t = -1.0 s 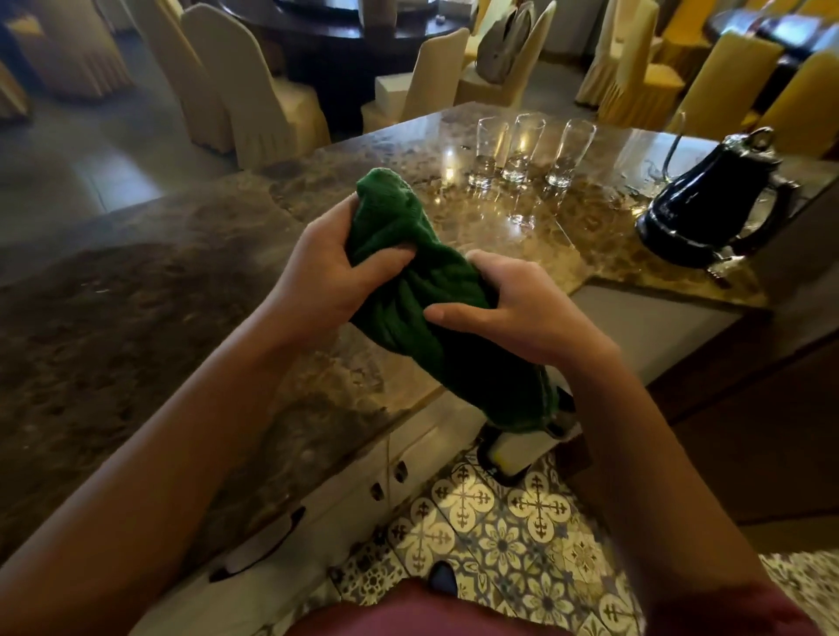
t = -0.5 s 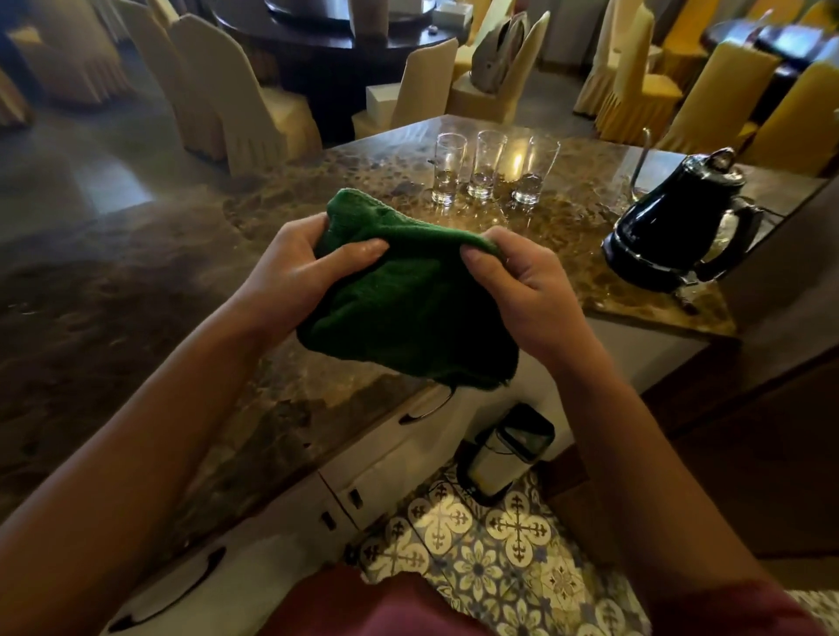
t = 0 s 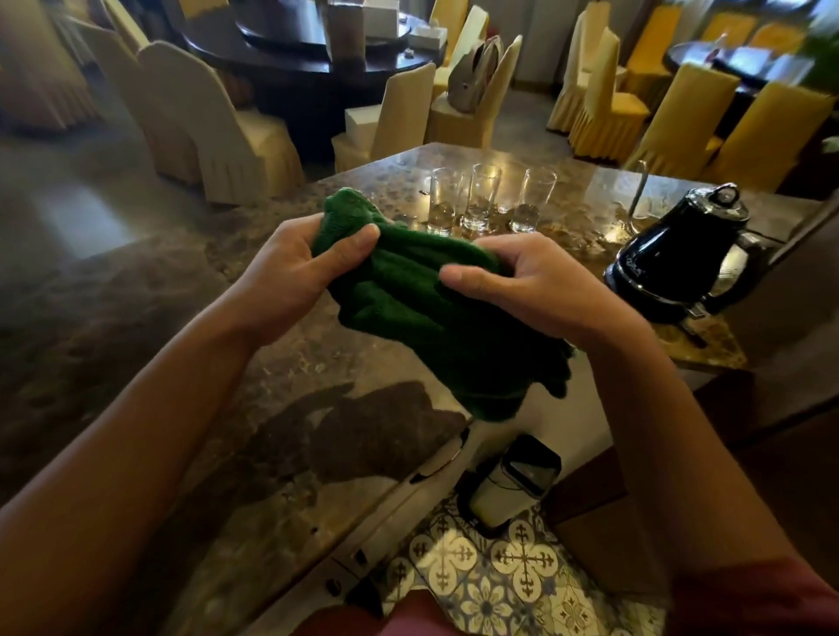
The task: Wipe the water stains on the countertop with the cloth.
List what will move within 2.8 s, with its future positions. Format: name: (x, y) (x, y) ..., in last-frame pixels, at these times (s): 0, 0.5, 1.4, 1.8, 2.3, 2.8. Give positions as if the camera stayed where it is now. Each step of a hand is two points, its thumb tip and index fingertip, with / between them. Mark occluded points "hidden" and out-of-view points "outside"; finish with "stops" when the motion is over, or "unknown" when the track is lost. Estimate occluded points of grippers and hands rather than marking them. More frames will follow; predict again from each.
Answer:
green cloth: (439, 304) (368, 210) (347, 253) (345, 259) (334, 273) (337, 286)
left hand: (370, 222)/(385, 232) (307, 126)/(300, 119) (250, 246)/(240, 224) (246, 247)/(251, 232) (259, 247)/(242, 244) (310, 277)/(288, 265)
right hand: (446, 269)/(449, 282) (432, 161)/(441, 183) (399, 211)/(398, 209) (413, 217)/(416, 212) (392, 224)/(392, 215) (368, 273)/(374, 252)

